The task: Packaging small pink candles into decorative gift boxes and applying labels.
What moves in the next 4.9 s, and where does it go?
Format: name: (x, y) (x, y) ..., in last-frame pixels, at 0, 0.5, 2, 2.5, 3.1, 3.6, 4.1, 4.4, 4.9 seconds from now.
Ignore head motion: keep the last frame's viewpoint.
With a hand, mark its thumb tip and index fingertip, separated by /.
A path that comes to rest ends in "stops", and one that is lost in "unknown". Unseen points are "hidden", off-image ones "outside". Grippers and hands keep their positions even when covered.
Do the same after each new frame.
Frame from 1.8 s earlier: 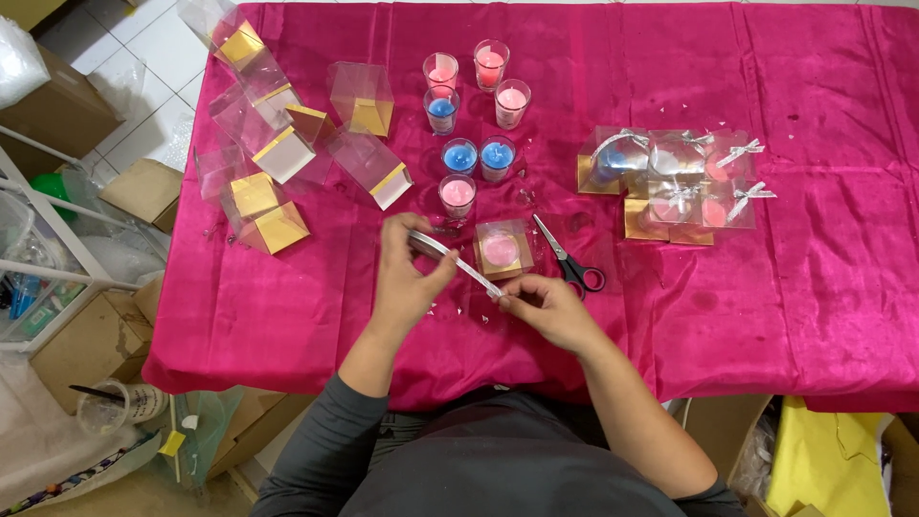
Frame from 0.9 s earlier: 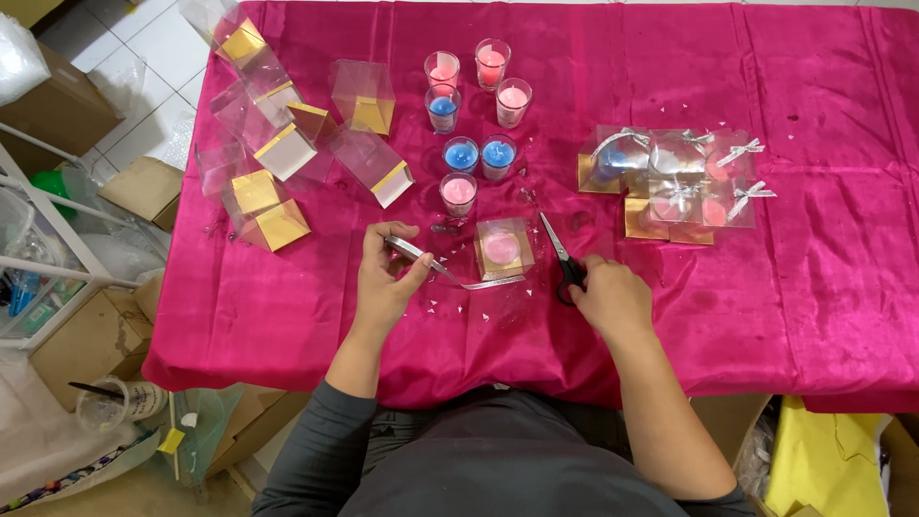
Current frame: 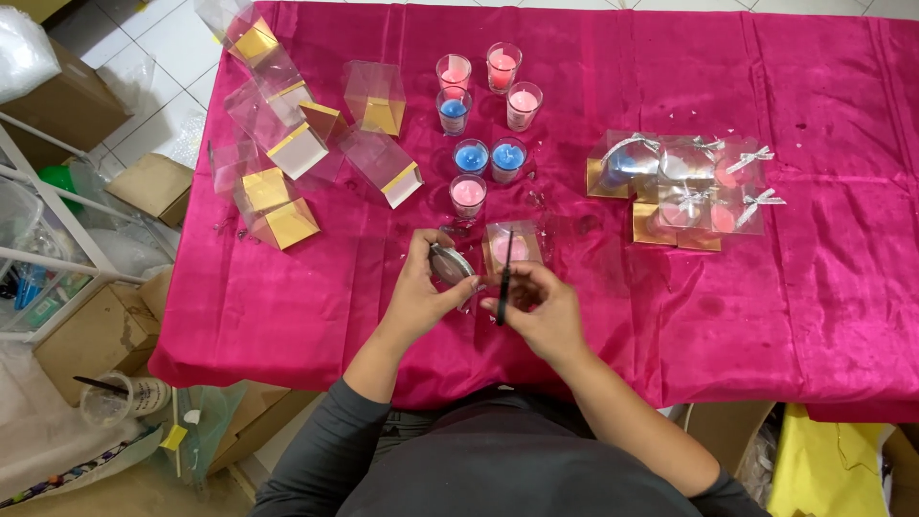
silver ribbon spool: (449, 264) (456, 274) (457, 255) (456, 254) (457, 255) (456, 257) (451, 248) (432, 258) (435, 267)
black-handled scissors: (505, 280) (507, 270) (537, 319) (534, 315) (530, 311) (531, 311) (537, 308) (589, 262) (561, 266)
left hand: (479, 288)/(450, 249) (464, 263)/(463, 248) (478, 276)/(476, 257) (477, 276)/(475, 259) (478, 274)/(474, 258) (479, 273)/(477, 259) (470, 261)/(468, 245) (446, 269)/(445, 251) (459, 299)/(468, 279)
right hand: (481, 305)/(498, 267) (486, 292)/(501, 262) (540, 352)/(533, 321) (536, 349)/(530, 318) (534, 347)/(528, 318) (533, 344)/(527, 318) (547, 348)/(540, 316) (587, 309)/(602, 278) (557, 316)/(553, 301)

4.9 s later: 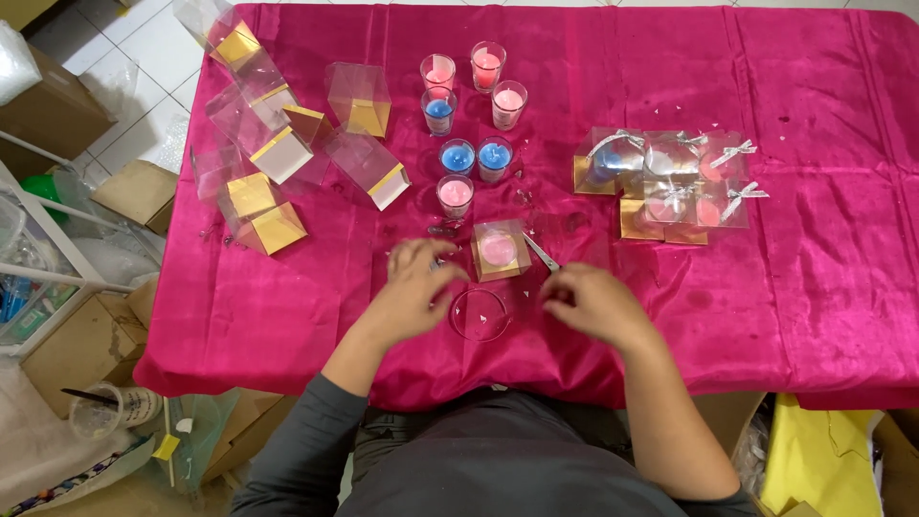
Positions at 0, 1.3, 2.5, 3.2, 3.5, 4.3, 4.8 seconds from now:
black-handled scissors: (550, 263) (599, 260) stops
cut piece of silver ribbon: (478, 313) (528, 255) (503, 241) (505, 250) (506, 252) stops
left hand: (451, 299)/(460, 279) (469, 291)/(472, 290) (489, 264)/(485, 248) (493, 238)/(499, 256) (500, 234)/(504, 240) (494, 244)/(506, 242) (507, 261)/(508, 256)
right hand: (550, 312)/(545, 298) (611, 202)/(598, 188) (528, 246)/(529, 245) (519, 263)/(516, 260) (521, 262)/(519, 260) (514, 265)/(515, 269) (513, 263)/(512, 266)

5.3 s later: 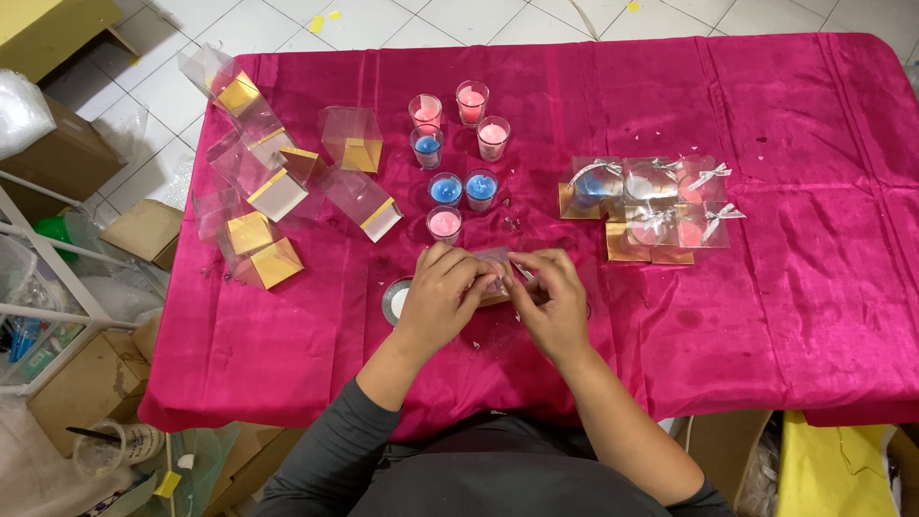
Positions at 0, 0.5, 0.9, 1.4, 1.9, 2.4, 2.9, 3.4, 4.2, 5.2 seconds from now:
cut piece of silver ribbon: (498, 284) (497, 306) (493, 285) (495, 296) (496, 288) (497, 289) (496, 288) (497, 289) (493, 281) (503, 291)
left hand: (492, 278)/(491, 274) (463, 267)/(476, 244) (478, 266)/(482, 253) (481, 245)/(485, 236) (481, 246)/(485, 237) (481, 248)/(485, 238) (483, 247)/(485, 239) (477, 220)/(477, 250) (485, 235)/(484, 235) (499, 302)/(496, 304)
right hand: (506, 279)/(511, 257) (506, 268)/(506, 266) (513, 254)/(511, 258) (494, 263)/(491, 270) (488, 260)/(485, 266) (488, 261)/(484, 264) (487, 261)/(484, 265) (490, 261)/(485, 264) (494, 252)/(502, 226) (499, 238)/(495, 234)

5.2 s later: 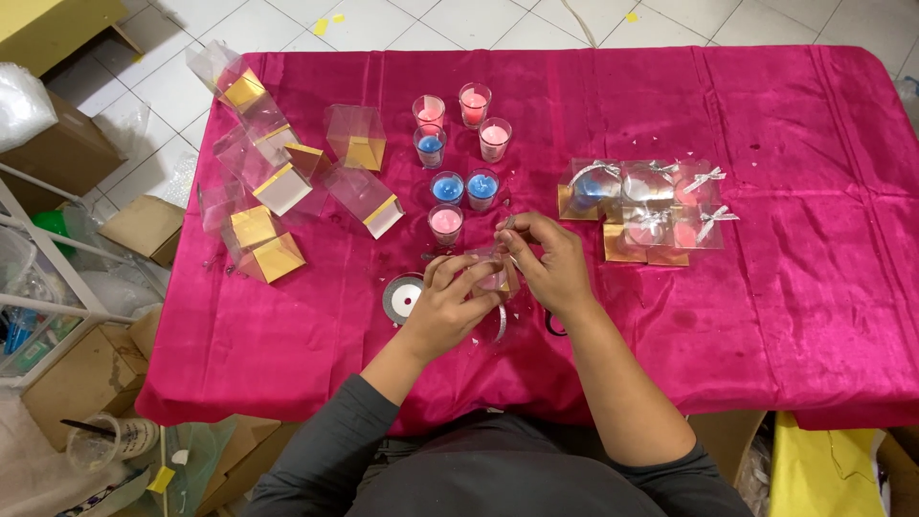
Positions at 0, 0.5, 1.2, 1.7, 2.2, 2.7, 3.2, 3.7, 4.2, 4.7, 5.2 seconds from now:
cut piece of silver ribbon: (505, 284) (502, 264) (503, 250) (498, 252) (496, 255) (498, 250) (498, 259) (494, 250) (493, 250) (495, 248) (488, 258)
left hand: (500, 296)/(498, 298) (497, 263)/(501, 254) (503, 250)/(500, 238) (503, 253)/(491, 220) (501, 252)/(493, 241) (491, 253)/(494, 257) (494, 251)/(493, 247) (489, 246)/(490, 243) (489, 247)/(489, 249) (467, 248)/(466, 254) (429, 258)/(429, 264)
right hand: (503, 233)/(499, 228) (501, 238)/(501, 237) (504, 238)/(506, 233) (499, 241)/(495, 230) (503, 250)/(499, 242) (496, 237)/(497, 234) (503, 278)/(500, 259) (503, 247)/(502, 235) (502, 247)/(499, 245) (537, 233)/(530, 239) (566, 240)/(562, 245)

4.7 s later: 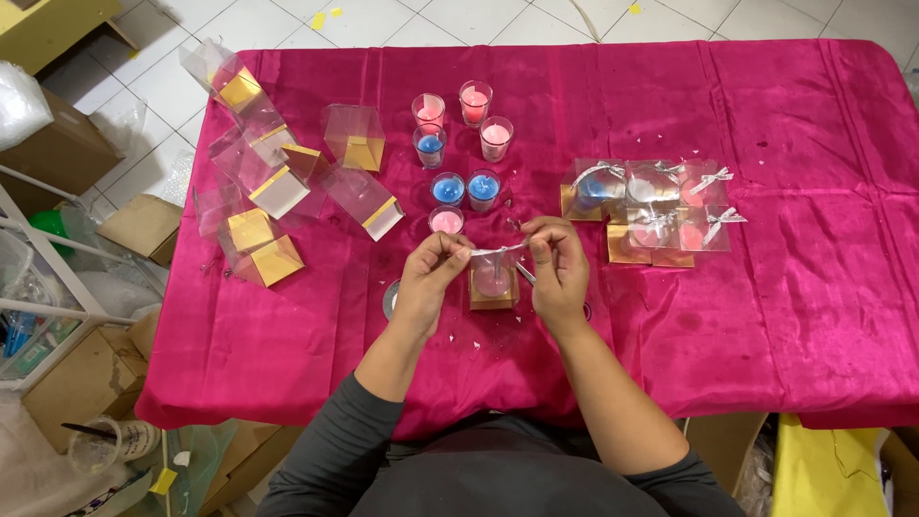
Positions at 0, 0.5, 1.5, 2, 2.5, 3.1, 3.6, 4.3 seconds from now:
cut piece of silver ribbon: (495, 251) (488, 261) (495, 269) (495, 279) (495, 278) (497, 278) (498, 279) (499, 285)
left hand: (468, 251)/(466, 257) (428, 262)/(428, 267) (497, 281)/(496, 259) (486, 278)/(486, 276) (484, 280)/(478, 279) (487, 285)/(482, 283) (472, 287)/(480, 286) (475, 289)/(487, 281)
right hand: (538, 237)/(532, 243) (569, 242)/(564, 247) (503, 276)/(504, 260) (501, 280)/(497, 274) (514, 275)/(511, 276) (511, 272)/(509, 270) (518, 276)/(520, 272) (508, 294)/(507, 269)

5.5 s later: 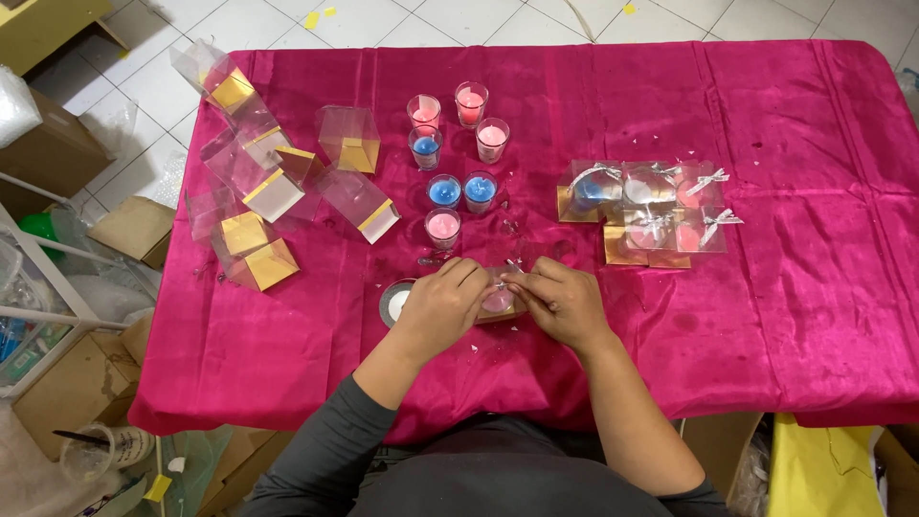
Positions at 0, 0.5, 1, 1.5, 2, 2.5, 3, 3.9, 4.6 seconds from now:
left hand: (490, 290)/(481, 286) (487, 294)/(479, 294) (487, 291)/(479, 292) (498, 289)/(486, 287) (484, 297)/(480, 291) (502, 299)/(497, 294) (510, 293)/(506, 290) (510, 290)/(504, 284) (507, 289)/(500, 284)

